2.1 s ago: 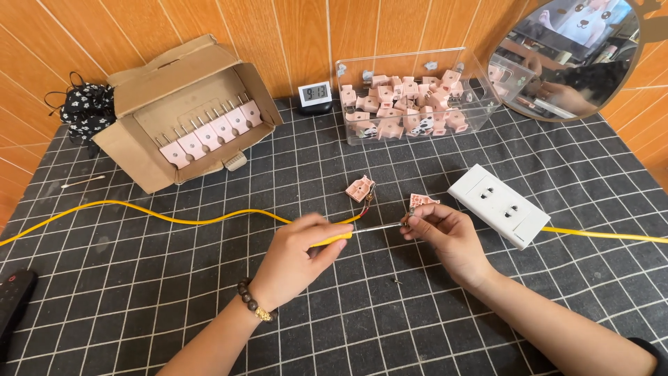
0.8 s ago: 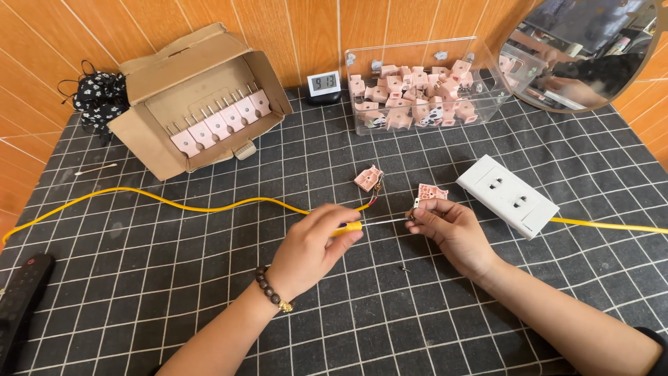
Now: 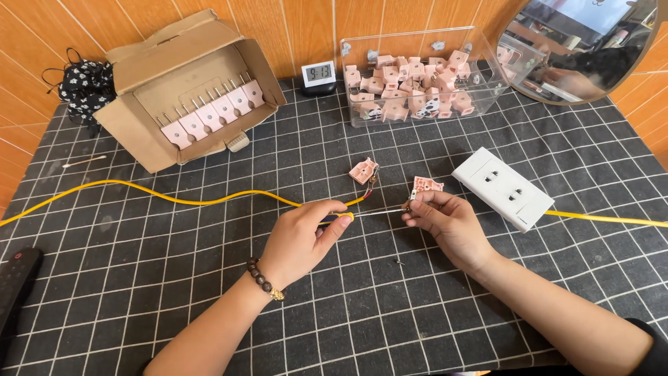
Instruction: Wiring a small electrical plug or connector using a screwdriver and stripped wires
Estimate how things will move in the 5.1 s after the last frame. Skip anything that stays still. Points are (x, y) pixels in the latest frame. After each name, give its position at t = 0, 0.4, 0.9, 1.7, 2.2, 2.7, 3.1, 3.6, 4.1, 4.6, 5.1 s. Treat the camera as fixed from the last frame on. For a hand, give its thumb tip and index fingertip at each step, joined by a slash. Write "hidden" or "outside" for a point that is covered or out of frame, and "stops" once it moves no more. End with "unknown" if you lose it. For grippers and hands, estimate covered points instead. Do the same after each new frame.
yellow and blue screwdriver: (351, 216) (351, 218) (351, 217) (354, 217) (329, 190) (306, 178) stops
yellow cable with stripped wires: (195, 204) (195, 204) (195, 204) (195, 204) (195, 204) (195, 204) (194, 224) (208, 236) (206, 238) (205, 230) (204, 226)
left hand: (348, 218)/(346, 206) (346, 218)/(347, 211) (342, 211)/(348, 208) (346, 215)/(350, 214) (318, 186)/(320, 176) (315, 191)/(316, 185) (345, 216)/(345, 217) (367, 247)/(378, 229) (363, 247)/(376, 230) (359, 240)/(370, 227) (294, 192)/(299, 174)

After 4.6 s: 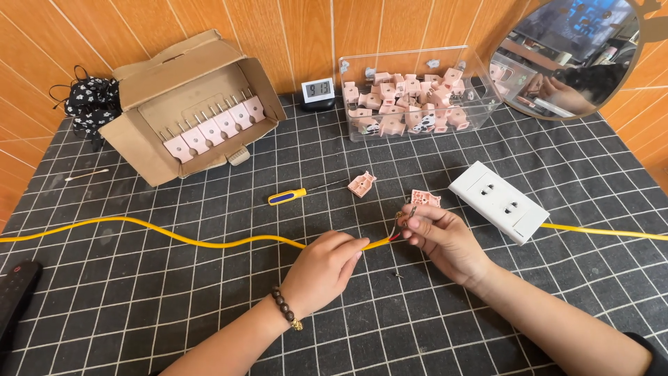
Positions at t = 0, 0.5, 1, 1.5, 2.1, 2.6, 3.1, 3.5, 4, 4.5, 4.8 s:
yellow and blue screwdriver: (305, 192) (304, 194) (346, 224) (346, 234) (345, 231) (342, 229) (332, 224) stops
metal plug pin terminal: (408, 214) (403, 219) (404, 219) (403, 219) (403, 221) (405, 219) (403, 221) (399, 234) (396, 239) (394, 234) (401, 229)
left hand: (358, 254)/(368, 241) (293, 205)/(298, 187) (335, 227)/(344, 216) (337, 230)/(343, 231) (337, 233)/(346, 226) (329, 219)/(334, 228) (329, 229)/(331, 218) (356, 257)/(369, 255) (368, 254)/(376, 245) (359, 245)/(368, 237) (361, 247)/(368, 239)
right hand: (411, 224)/(402, 210) (409, 222)/(402, 219) (409, 220)/(403, 218) (410, 221)/(405, 219) (408, 225)/(405, 222) (410, 220)/(405, 217) (407, 225)/(401, 222) (400, 238)/(394, 235) (400, 244)/(395, 239) (396, 239)/(391, 236) (400, 235)/(403, 224)

